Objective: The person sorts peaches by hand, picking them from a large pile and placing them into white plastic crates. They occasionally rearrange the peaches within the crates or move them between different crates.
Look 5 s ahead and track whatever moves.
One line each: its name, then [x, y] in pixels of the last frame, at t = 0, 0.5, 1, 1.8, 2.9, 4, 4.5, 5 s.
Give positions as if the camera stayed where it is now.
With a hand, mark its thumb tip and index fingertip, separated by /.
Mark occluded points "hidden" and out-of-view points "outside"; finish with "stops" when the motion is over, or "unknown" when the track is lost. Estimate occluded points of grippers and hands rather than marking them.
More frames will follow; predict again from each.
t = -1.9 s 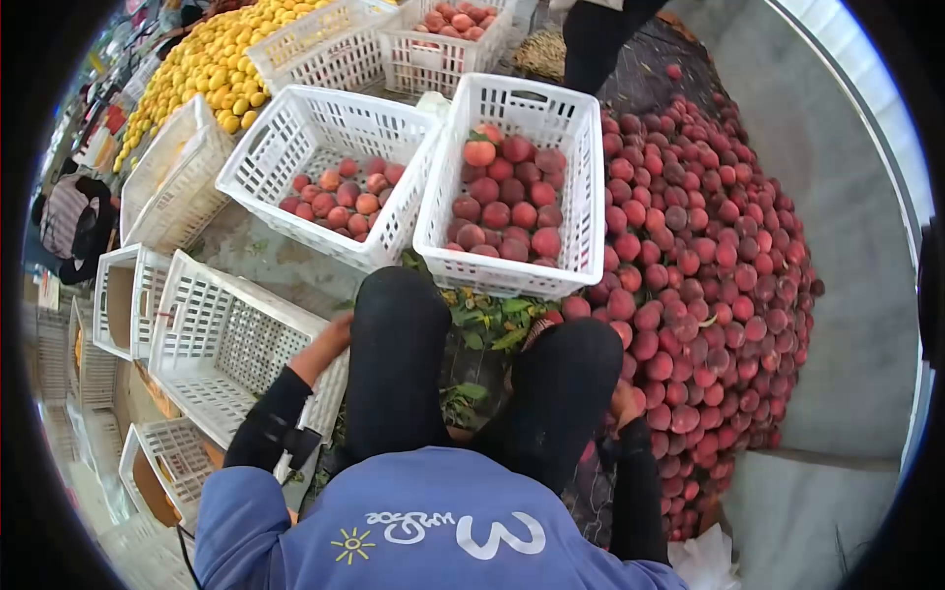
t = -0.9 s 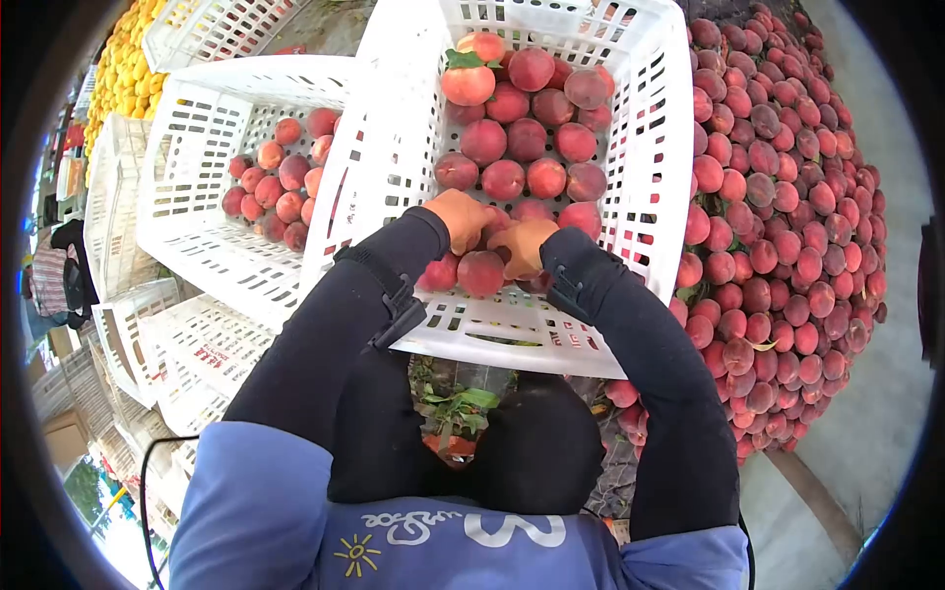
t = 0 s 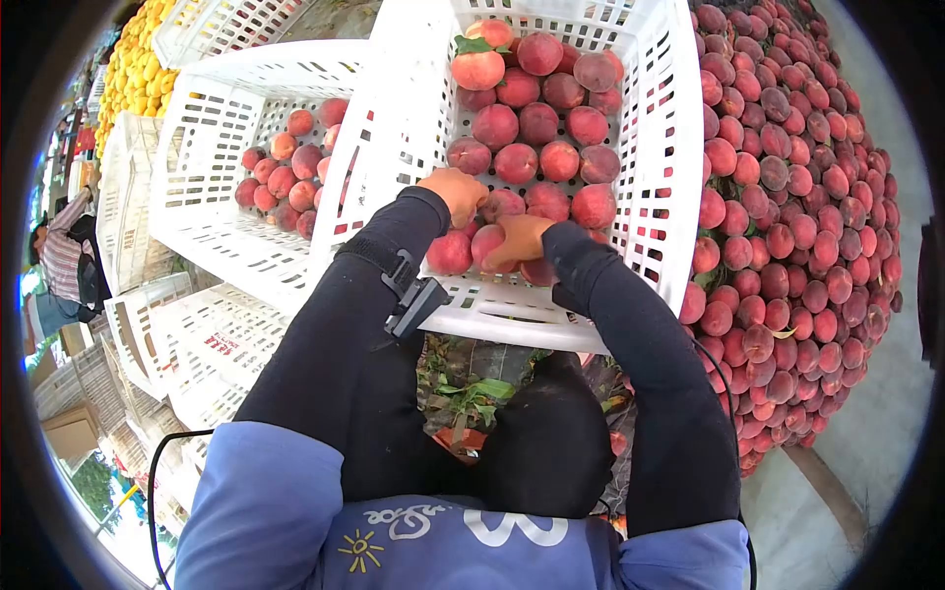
large dusky pink peach: hidden hidden hidden hidden [724, 248] [799, 287] [576, 129] [293, 181]
left hand: [458, 218]/[472, 204] [467, 213]/[476, 205] [493, 263]/[481, 230] [491, 263]/[494, 233] [488, 263]/[492, 230] [494, 260]/[485, 230] [495, 259]/[489, 220] [493, 249]/[499, 220]
right hand: [495, 270]/[493, 230] [497, 243]/[494, 214] [531, 246]/[531, 219] [803, 264]/[799, 220] [736, 250]/[747, 251] [748, 254]/[748, 243] [581, 120]/[541, 113] [284, 198]/[295, 135]

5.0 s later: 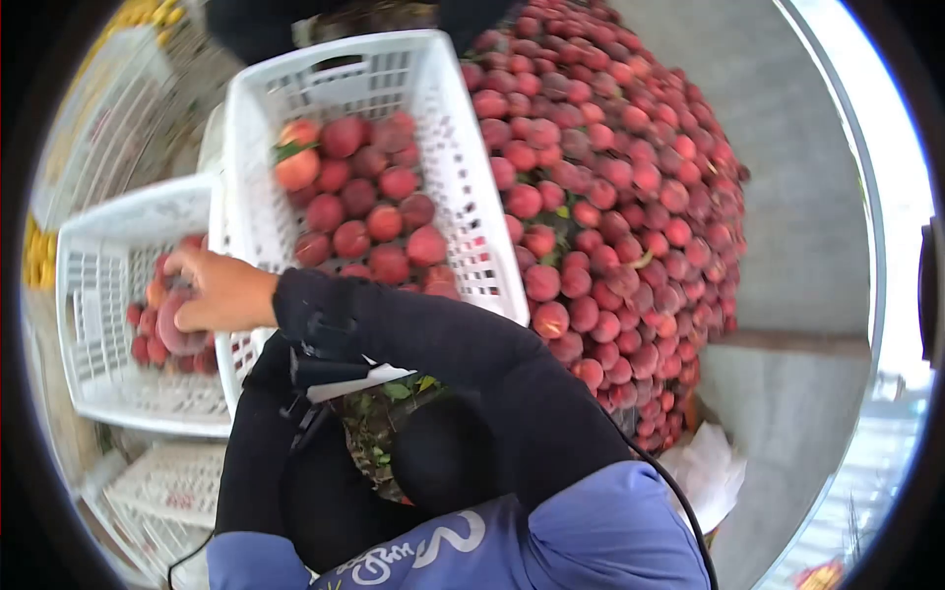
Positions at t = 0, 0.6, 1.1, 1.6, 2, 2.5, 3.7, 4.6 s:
large dusky pink peach: [180, 322] hidden hidden hidden hidden hidden [191, 345] [191, 345]
dark purple peach: [574, 144] [574, 144] [574, 144] [574, 144] [574, 144] [548, 216] [343, 276] [355, 279]
left hand: [360, 320]/[355, 294] [357, 331]/[351, 306] [357, 330]/[352, 304] [356, 331]/[345, 288] [361, 332]/[342, 287] [349, 330]/[338, 284] [327, 296]/[325, 291] [345, 289]/[346, 258]
right hand: [189, 327]/[179, 273] [621, 302]/[642, 288] [645, 268]/[666, 258] [596, 284]/[606, 262] [574, 284]/[580, 266] [543, 221]/[567, 198] [347, 301]/[350, 262] [552, 270]/[553, 244]

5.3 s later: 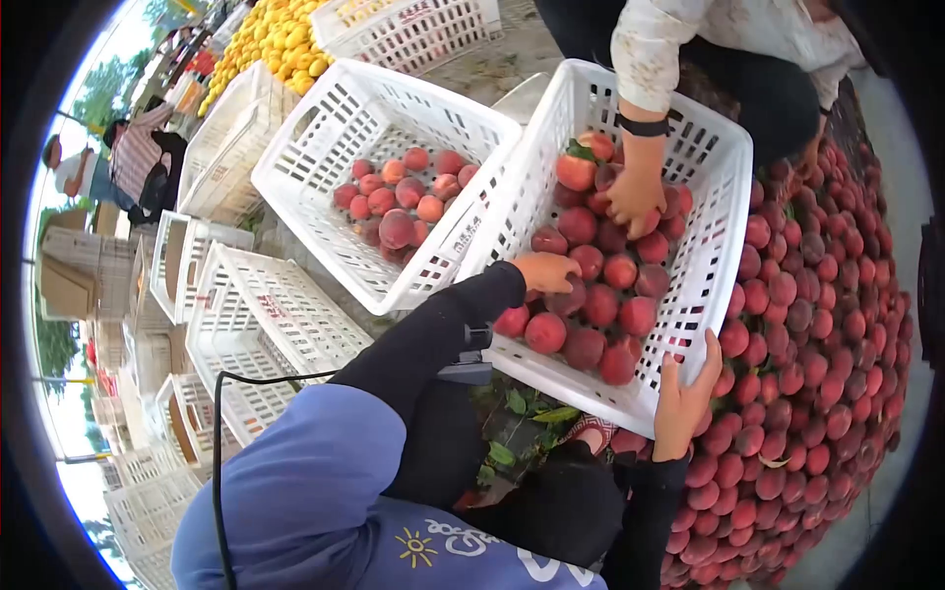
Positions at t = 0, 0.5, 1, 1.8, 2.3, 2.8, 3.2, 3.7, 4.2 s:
bright red peach: hidden [755, 391] [721, 377] [601, 305] [603, 310] [613, 312] [601, 313] stops
pinkish red peach: hidden hidden hidden hidden hidden [771, 442] [749, 382] [781, 388] [611, 241]
left hand: [569, 288]/[574, 272] [566, 291]/[583, 278] [551, 301]/[584, 281] [553, 293]/[567, 286] [587, 302]/[617, 286] [595, 325]/[637, 304] [592, 329]/[630, 304] [577, 322]/[624, 291] [573, 259]/[589, 246]
right hand: [684, 358]/[710, 331] [724, 437]/[738, 429] [718, 366]/[724, 363] [596, 312]/[618, 288] [602, 318]/[621, 297] [734, 418]/[746, 404] [730, 389]/[759, 375] [787, 400]/[778, 384] [602, 249]/[619, 226]

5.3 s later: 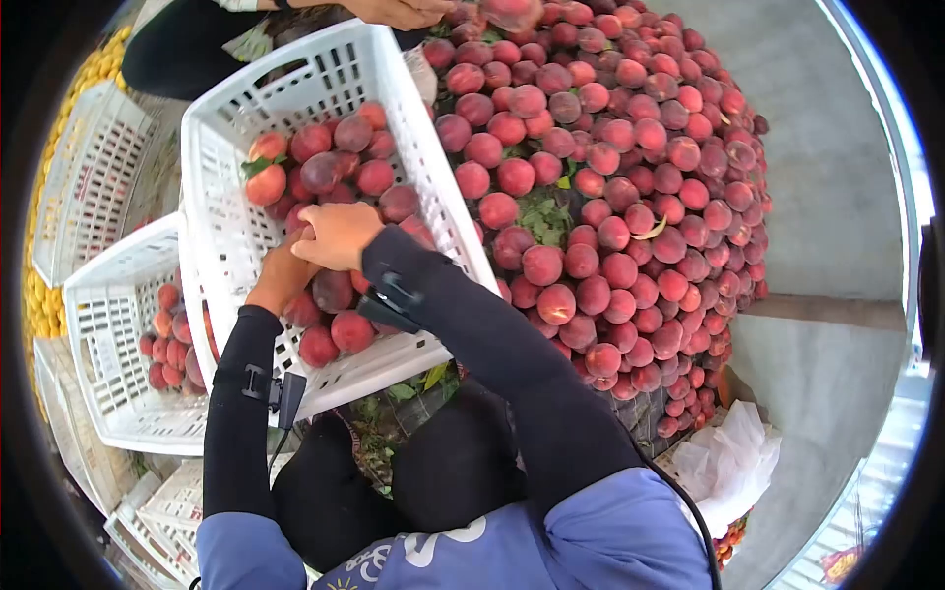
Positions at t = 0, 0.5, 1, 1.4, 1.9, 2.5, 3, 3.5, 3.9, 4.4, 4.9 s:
pinkish red peach: [307, 239] [333, 240] [328, 234] [326, 241] [317, 249] hidden hidden hidden hidden hidden hidden
dusky red peach: hidden [594, 181] [555, 141] [560, 144] [358, 223] [343, 229] [347, 233] stops
left hand: [321, 263]/[317, 228] [318, 260]/[319, 224] [321, 261]/[320, 222] [320, 260]/[319, 226] [319, 262]/[316, 229] [342, 251]/[349, 221] [342, 253]/[350, 227] [339, 260]/[345, 228] [340, 266]/[349, 225] [341, 271]/[350, 227] [345, 264]/[351, 238]
right hand: [299, 252]/[309, 217] [562, 200]/[572, 188] [545, 144]/[567, 123] [598, 135]/[541, 127] [351, 211]/[366, 189] [309, 181]/[302, 155] [381, 205]/[392, 163] [396, 228]/[387, 194] [385, 184]/[400, 174] [381, 156]/[375, 136] [269, 232]/[265, 211]

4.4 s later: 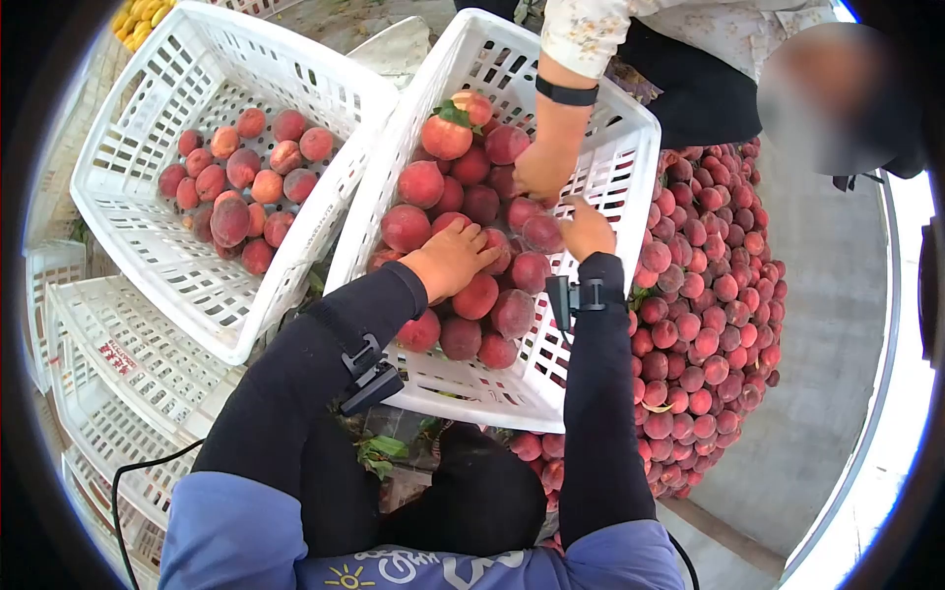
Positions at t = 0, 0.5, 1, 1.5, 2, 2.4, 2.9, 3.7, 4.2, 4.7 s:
left hand: [457, 276]/[497, 250] [468, 274]/[485, 256] [464, 277]/[487, 253] [468, 274]/[497, 249] [453, 216]/[455, 203] [475, 213]/[487, 176] [467, 210]/[479, 173] [480, 207]/[478, 182] [500, 181]/[500, 158] [452, 148]/[463, 111]
right hand: [564, 220]/[568, 199] [420, 181]/[426, 156] [424, 199]/[430, 155] [501, 204]/[520, 174] [498, 188]/[490, 184] [533, 157]/[537, 146] [523, 158]/[529, 135] [500, 232]/[515, 187] [502, 205]/[518, 168] [497, 190]/[503, 177]

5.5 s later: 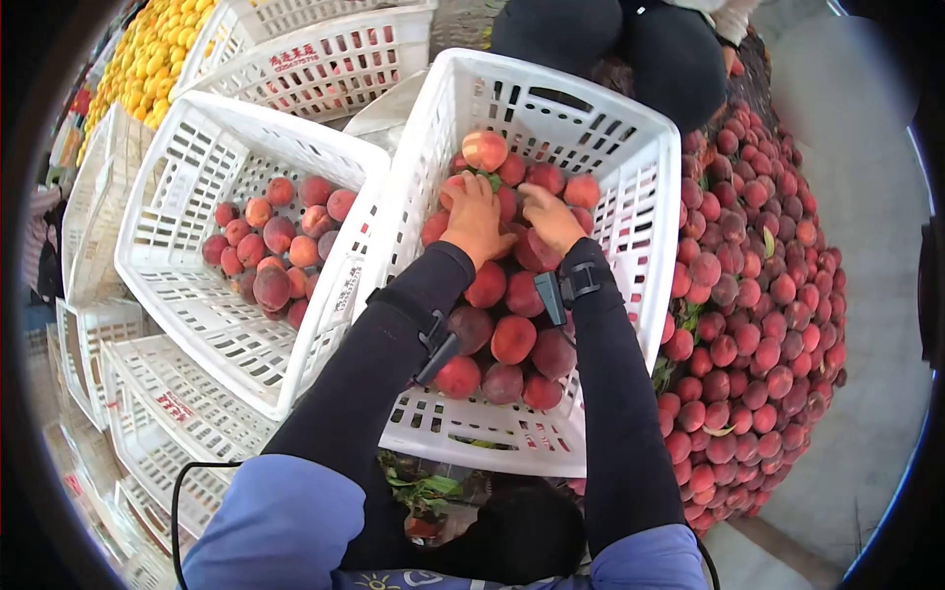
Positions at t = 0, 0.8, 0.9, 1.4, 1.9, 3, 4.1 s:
pale orange peach: [484, 150] [497, 161] [510, 168] [507, 199] [517, 204] [513, 204] hidden
left hand: [508, 236]/[487, 192] [495, 219]/[480, 190] [489, 211]/[480, 188] [486, 200]/[489, 169] [521, 222]/[525, 189] [531, 235]/[524, 188] [543, 231]/[571, 203]
right hand: [514, 212]/[509, 190] [489, 173]/[499, 136] [500, 178]/[518, 149] [509, 215]/[518, 178] [526, 233]/[533, 208] [558, 200]/[555, 197] [551, 220]/[572, 205]

